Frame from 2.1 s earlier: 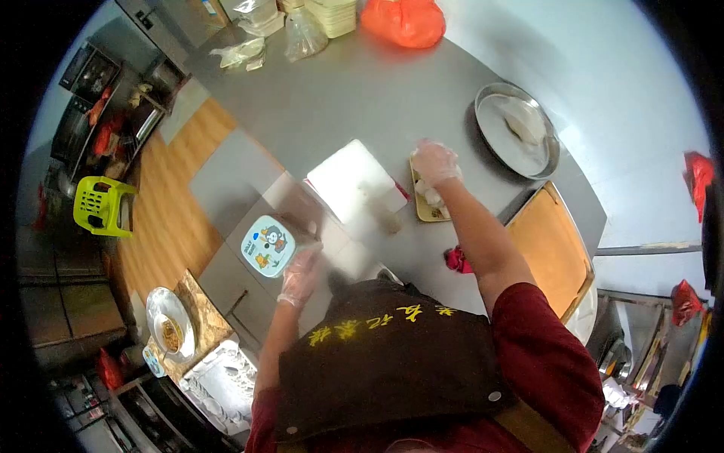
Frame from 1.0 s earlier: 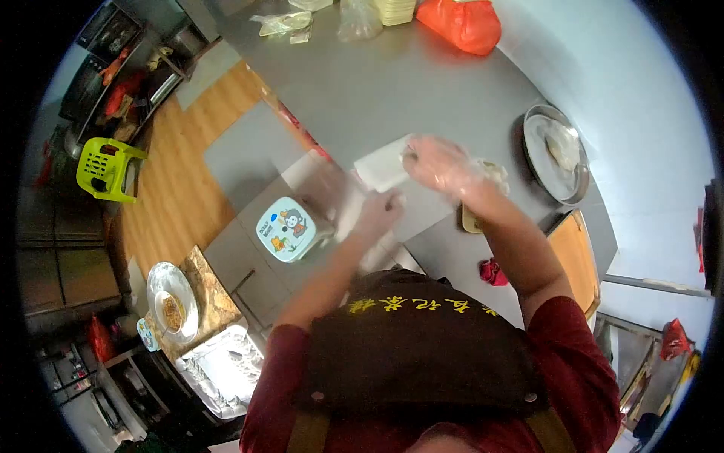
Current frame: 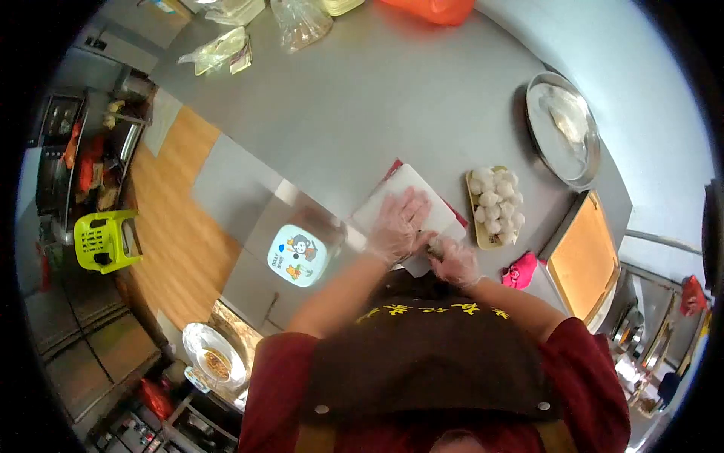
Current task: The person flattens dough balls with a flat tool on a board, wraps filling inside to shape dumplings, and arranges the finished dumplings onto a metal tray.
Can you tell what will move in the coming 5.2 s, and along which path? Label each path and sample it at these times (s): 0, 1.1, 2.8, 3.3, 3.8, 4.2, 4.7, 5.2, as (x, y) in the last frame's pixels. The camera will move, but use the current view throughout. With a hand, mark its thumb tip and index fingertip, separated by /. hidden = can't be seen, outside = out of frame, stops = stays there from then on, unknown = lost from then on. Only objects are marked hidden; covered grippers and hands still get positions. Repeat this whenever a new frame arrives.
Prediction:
white dough press with wooden handle: (408, 213) (408, 200) (383, 192) (393, 180) (400, 217) (407, 217) stops
white dough ball: hidden hidden (366, 210) (391, 272) (328, 400) (332, 412) (335, 409) hidden
left hand: (432, 233)/(428, 206) (436, 279)/(431, 264) (383, 205)/(376, 202) (391, 275)/(391, 269) (320, 397)/(320, 394) (322, 419)/(323, 416) (326, 417)/(325, 412) (334, 411)/(335, 410)
right hand: (429, 258)/(441, 245) (432, 254)/(442, 236) (392, 187)/(398, 168) (421, 211)/(422, 187) (392, 279)/(390, 254) (342, 359)/(329, 349) (355, 352)/(343, 340) (367, 356)/(358, 340)

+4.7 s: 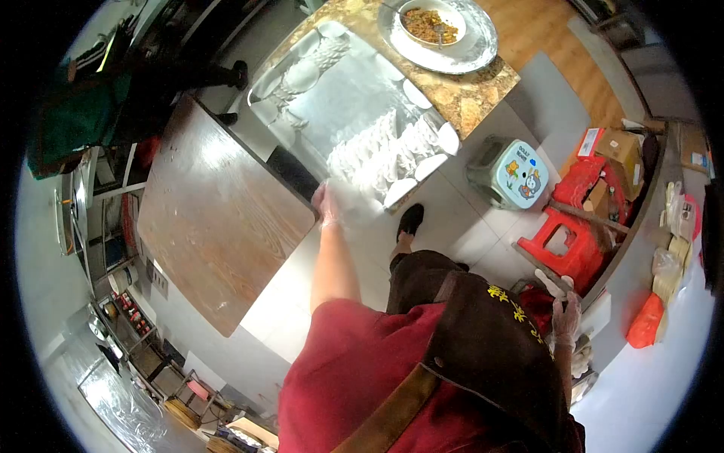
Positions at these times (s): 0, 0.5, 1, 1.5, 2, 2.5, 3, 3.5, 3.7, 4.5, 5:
white dough press with wooden handle: (594, 317) (594, 317) (594, 317) (594, 317) (594, 317) (594, 317) (594, 317) (594, 317) (594, 317) (594, 317) (611, 315)
white dough ball: hidden hidden hidden (560, 372) (565, 382) (567, 377) (575, 375) (571, 372) (564, 366) (589, 344) (596, 314)
left hand: (330, 184)/(336, 183) (329, 192)/(326, 191) (450, 204)/(449, 198) (571, 302)/(571, 295) (576, 374)/(581, 372) (564, 380)/(565, 379) (574, 378)/(574, 377) (567, 374)/(575, 373) (556, 365)/(557, 366) (590, 348)/(589, 340) (593, 319)/(596, 311)
right hand: (559, 301)/(570, 290) (554, 312)/(565, 302) (555, 374)/(557, 375) (558, 371)/(560, 375) (565, 390)/(565, 383) (568, 384)/(565, 379) (568, 388)/(567, 384) (570, 377)/(574, 374) (567, 379)/(571, 375) (569, 356)/(580, 356) (627, 338)/(623, 340)

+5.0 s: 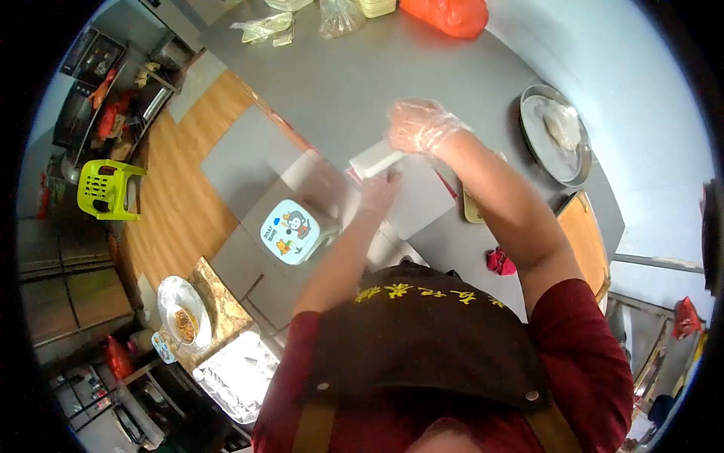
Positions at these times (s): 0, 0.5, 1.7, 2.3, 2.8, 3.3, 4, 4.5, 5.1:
white dough press with wooden handle: (380, 156) (401, 178) (406, 184) (400, 178) (381, 146) (377, 150) (380, 152) (390, 162) (400, 179)
white dough ball: (395, 170) hidden hidden hidden hidden (373, 166) (384, 163) (373, 213) (285, 360)
left hand: (399, 178)/(392, 167) (415, 184)/(417, 165) (414, 168)/(407, 147) (422, 254)/(419, 234) (372, 180)/(377, 176) (378, 167)/(379, 167) (384, 173)/(384, 171) (377, 222)/(372, 213) (285, 356)/(285, 353)
right hand: (395, 134)/(406, 135) (416, 208)/(432, 203) (415, 213)/(431, 208) (428, 212)/(423, 192) (392, 118)/(398, 113) (392, 118)/(399, 111) (392, 115)/(394, 112) (396, 155)/(410, 139) (403, 226)/(414, 195)

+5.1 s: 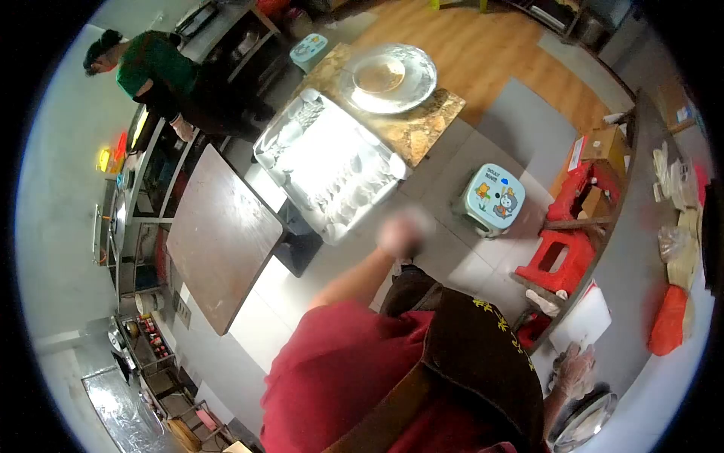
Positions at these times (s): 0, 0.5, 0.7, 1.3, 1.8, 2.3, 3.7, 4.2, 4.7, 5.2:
white dough ball: (408, 229) (359, 196) (350, 207) hidden hidden hidden hidden hidden hidden hidden
white dough ball: hidden hidden hidden hidden hidden hidden (576, 377) (573, 380) (575, 377) (575, 346)
left hand: (416, 229)/(418, 227) (355, 190)/(355, 184) (340, 196)/(341, 192) (322, 202)/(326, 203) (440, 214)/(442, 211) (543, 300)/(545, 290) (577, 379)/(574, 376) (574, 389)/(572, 383) (573, 381)/(572, 378) (572, 350)/(576, 348)
right hand: (575, 343)/(590, 344) (525, 274)/(536, 261) (516, 271)/(528, 260) (512, 293)/(519, 289) (563, 393)/(567, 393) (582, 375)/(590, 372) (557, 395)/(552, 393) (563, 383)/(569, 383) (557, 391)/(561, 389) (563, 366)/(575, 365)

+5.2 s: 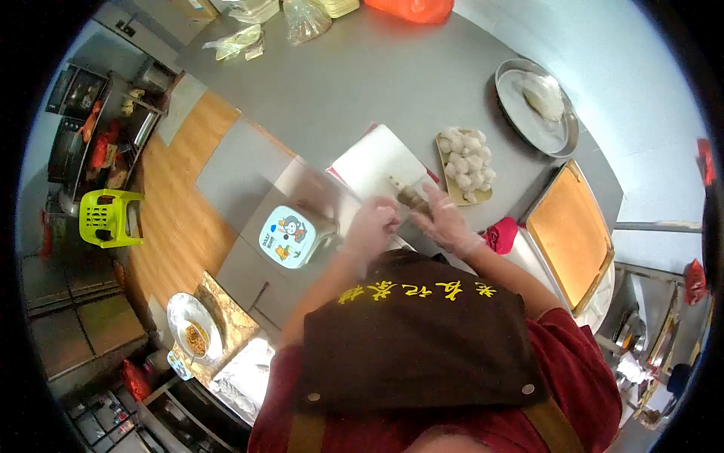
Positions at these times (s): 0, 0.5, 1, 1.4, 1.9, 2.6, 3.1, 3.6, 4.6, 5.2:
white dough press with wooden handle: (379, 170) (354, 151) (378, 173) (385, 173) (387, 174) (388, 174) (381, 167) (353, 143) (349, 147) (348, 148)
white dough ball: (388, 217) (376, 167) hidden hidden hidden hidden hidden (364, 164) (372, 160) (373, 161)
left hand: (393, 219)/(396, 206) (383, 177)/(375, 169) (362, 181)/(359, 168) (401, 178)/(398, 154) (402, 174)/(398, 154) (391, 162)/(384, 152) (409, 238)/(405, 219) (361, 189)/(354, 182) (355, 162)/(348, 159) (359, 159)/(351, 162)
right hand: (426, 211)/(430, 189) (360, 124)/(371, 122) (400, 198)/(412, 191) (398, 203)/(413, 193) (403, 204)/(416, 193) (399, 201)/(416, 193) (401, 203)/(406, 185) (357, 112)/(360, 108) stops

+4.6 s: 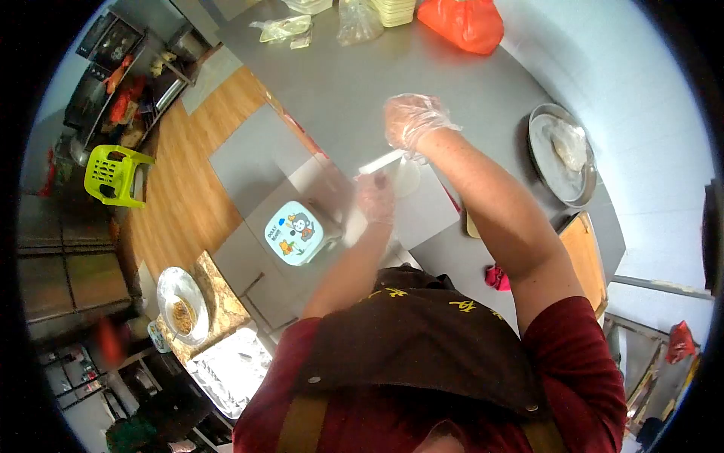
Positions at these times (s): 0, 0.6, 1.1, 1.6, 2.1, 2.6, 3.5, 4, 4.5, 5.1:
white dough press with wooden handle: (384, 161) (383, 162) (384, 163) (413, 192) (408, 191) stops
white dough ball: (402, 178) (402, 179) (402, 182) (320, 315) (260, 364) (254, 356) hidden hidden hidden hidden
white dough ball: hidden hidden hidden hidden hidden hidden hidden hidden (484, 204) (404, 241)
left hand: (385, 177)/(378, 172) (388, 174)/(379, 175) (390, 180)/(390, 175) (320, 309)/(322, 307) (257, 356)/(258, 355) (247, 364)/(249, 360) (327, 280)/(326, 276) (349, 274)/(348, 267) (420, 248)/(420, 228) (408, 249)/(410, 233)
right hand: (401, 127)/(402, 127) (402, 129)/(403, 128) (403, 131)/(405, 129) (434, 238)/(429, 213) (353, 279)/(350, 258) (317, 310)/(313, 294) (507, 210)/(514, 198) (498, 187)/(495, 177) (495, 205)/(484, 199) (431, 230)/(438, 208)

